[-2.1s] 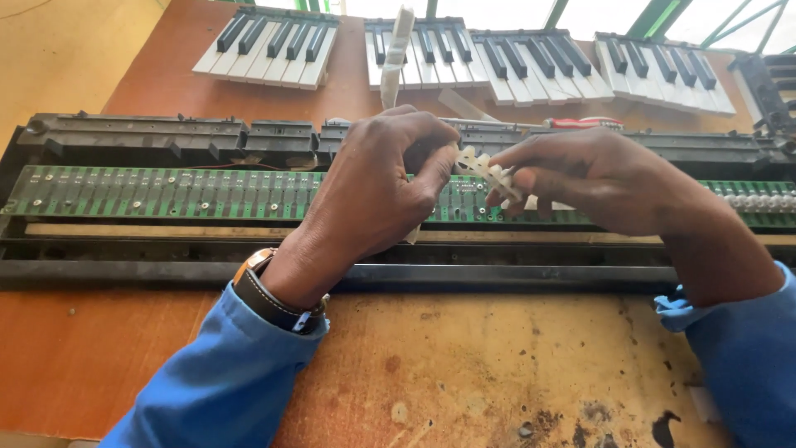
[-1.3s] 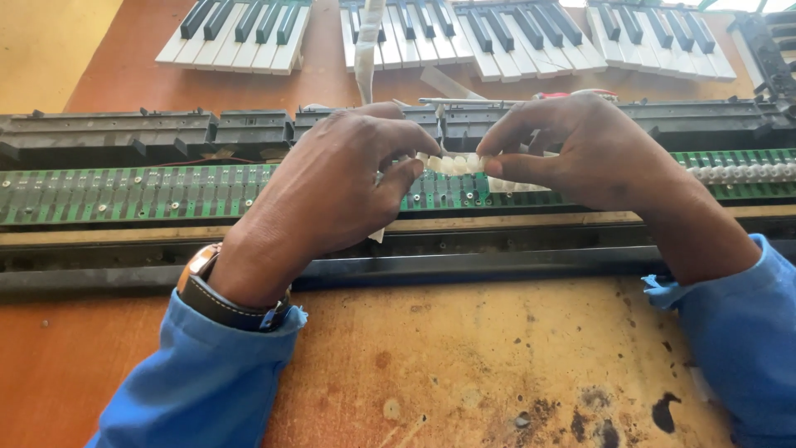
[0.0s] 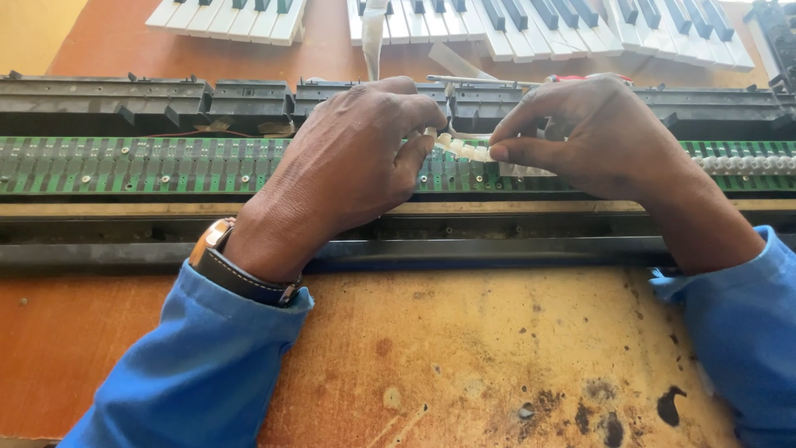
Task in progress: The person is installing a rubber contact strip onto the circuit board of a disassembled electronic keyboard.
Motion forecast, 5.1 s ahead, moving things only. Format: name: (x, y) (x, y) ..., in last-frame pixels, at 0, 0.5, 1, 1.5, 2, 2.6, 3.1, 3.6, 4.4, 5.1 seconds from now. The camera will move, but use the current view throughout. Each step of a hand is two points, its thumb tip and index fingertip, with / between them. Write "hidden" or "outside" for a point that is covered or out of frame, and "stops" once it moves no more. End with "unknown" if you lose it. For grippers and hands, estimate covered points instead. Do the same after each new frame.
white rubber contact strip: (440, 139) (442, 134) (443, 128) (442, 134) (441, 135) (434, 158) (432, 156) (477, 166) (479, 157) (477, 164)
left hand: (427, 139)/(440, 133) (429, 139)/(445, 131) (432, 132)/(447, 122) (428, 138)/(443, 130) (424, 138)/(439, 135) (421, 167)/(439, 158) (435, 180)/(455, 146) (471, 177)/(481, 168) (473, 157)/(476, 154) (475, 167)/(485, 151)
right hand: (492, 154)/(494, 147) (495, 162)/(497, 154) (494, 154)/(501, 149) (496, 151)/(501, 148) (496, 153)/(502, 154) (499, 166)/(502, 157) (498, 166)/(497, 160) (506, 154)/(497, 150) (510, 140)/(497, 140) (512, 152)/(495, 150)

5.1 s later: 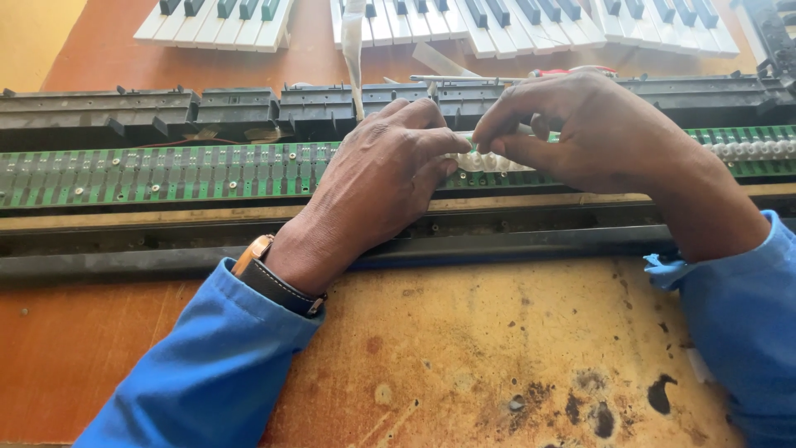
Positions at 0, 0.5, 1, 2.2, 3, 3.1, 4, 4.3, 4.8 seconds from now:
white rubber contact strip: (460, 161) (463, 162) (448, 160) (419, 168) (405, 142) (405, 150) (419, 162) stops
left hand: (457, 164)/(466, 147) (456, 165)/(468, 155) (461, 168)/(466, 142) (360, 192)/(404, 145) (382, 149)/(379, 131) (388, 159)/(382, 130) (432, 168)/(442, 157) (437, 169)/(432, 161) (427, 167)/(430, 161)
right hand: (493, 147)/(478, 146) (488, 142)/(478, 145) (489, 151)/(474, 138) (479, 175)/(472, 162) (481, 147)/(472, 151) (482, 146)/(472, 153) (464, 175)/(453, 159) (464, 173)/(450, 152) (458, 171)/(448, 154)

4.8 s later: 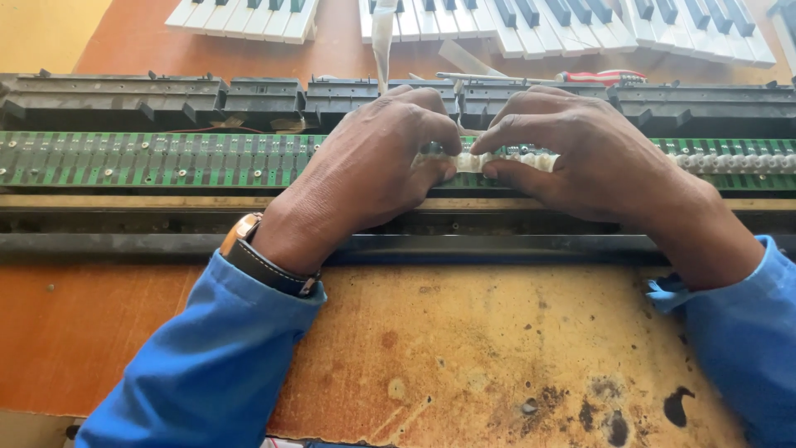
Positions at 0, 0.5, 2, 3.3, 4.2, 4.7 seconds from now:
white rubber contact strip: (448, 159) (446, 160) (463, 152) (465, 152) (466, 157) (466, 163)
left hand: (452, 166)/(455, 160) (451, 171)/(445, 158) (458, 146)/(440, 146) (463, 144)/(442, 141) (463, 159)/(444, 149) (465, 163)/(459, 154)
right hand: (483, 172)/(473, 155) (481, 172)/(466, 155) (490, 151)/(477, 144) (489, 148)/(476, 142) (487, 151)/(478, 138) (485, 170)/(480, 156)

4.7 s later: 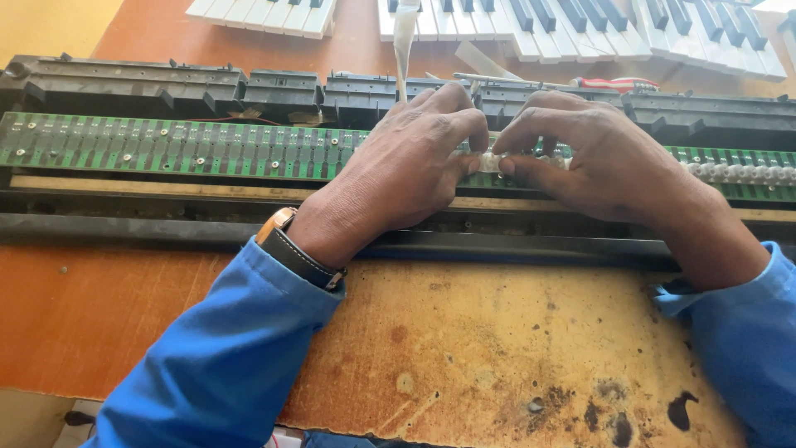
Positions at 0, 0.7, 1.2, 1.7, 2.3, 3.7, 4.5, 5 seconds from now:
white rubber contact strip: (483, 162) (482, 161) (435, 158) (423, 156) (423, 153) (420, 151) (400, 152) (406, 151)
left hand: (482, 161)/(476, 153) (476, 167)/(476, 155) (414, 176)/(411, 141) (370, 156)/(380, 149) (371, 156)/(382, 139) (369, 139)/(370, 122) (361, 157)/(368, 134) (361, 154)/(368, 133)
right hand: (501, 168)/(497, 155) (515, 147)/(502, 154) (511, 154)/(500, 137) (470, 171)/(456, 153) (470, 172)/(452, 149) (480, 169)/(456, 146) (414, 163)/(410, 143) (421, 158)/(416, 141)

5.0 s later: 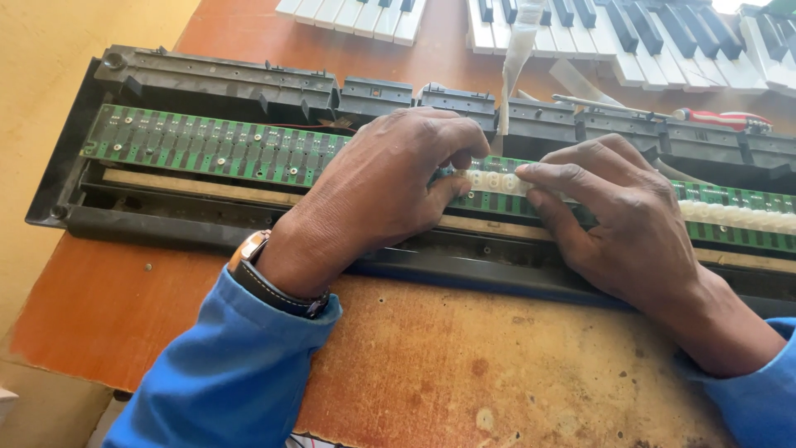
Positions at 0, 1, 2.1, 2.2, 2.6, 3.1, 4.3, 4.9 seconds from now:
white rubber contact strip: (512, 184) (513, 164) (517, 167) (518, 167) (516, 169) (519, 174) (539, 192) (538, 192)
left hand: (463, 182)/(475, 162) (478, 152)/(475, 141) (473, 158)/(477, 138) (474, 158)/(477, 135) (473, 161)/(473, 142) (471, 165)/(473, 143) (528, 189)/(519, 188) (530, 197)/(521, 186)
right hand: (526, 192)/(522, 174) (542, 175)/(530, 161) (549, 171)/(535, 158) (550, 171)/(535, 159) (547, 172)/(534, 162) (545, 174)/(539, 160) (543, 195)/(540, 171) (542, 197)/(545, 181)

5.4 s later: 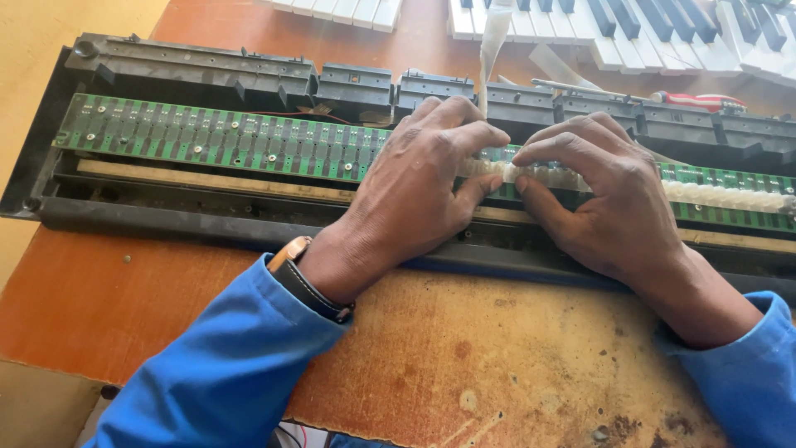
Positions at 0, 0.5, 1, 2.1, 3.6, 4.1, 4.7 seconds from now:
white rubber contact strip: (510, 172) (490, 171) (484, 169) (498, 173) (506, 168) stops
left hand: (505, 178)/(505, 144) (442, 155)/(443, 163) (465, 154)/(461, 149) (489, 182)/(482, 163) (517, 187)/(507, 149) (532, 188)/(536, 128) (449, 80)/(458, 47)
right hand: (515, 174)/(517, 163) (505, 188)/(490, 166) (499, 194)/(487, 165) (529, 171)/(531, 139) unknown

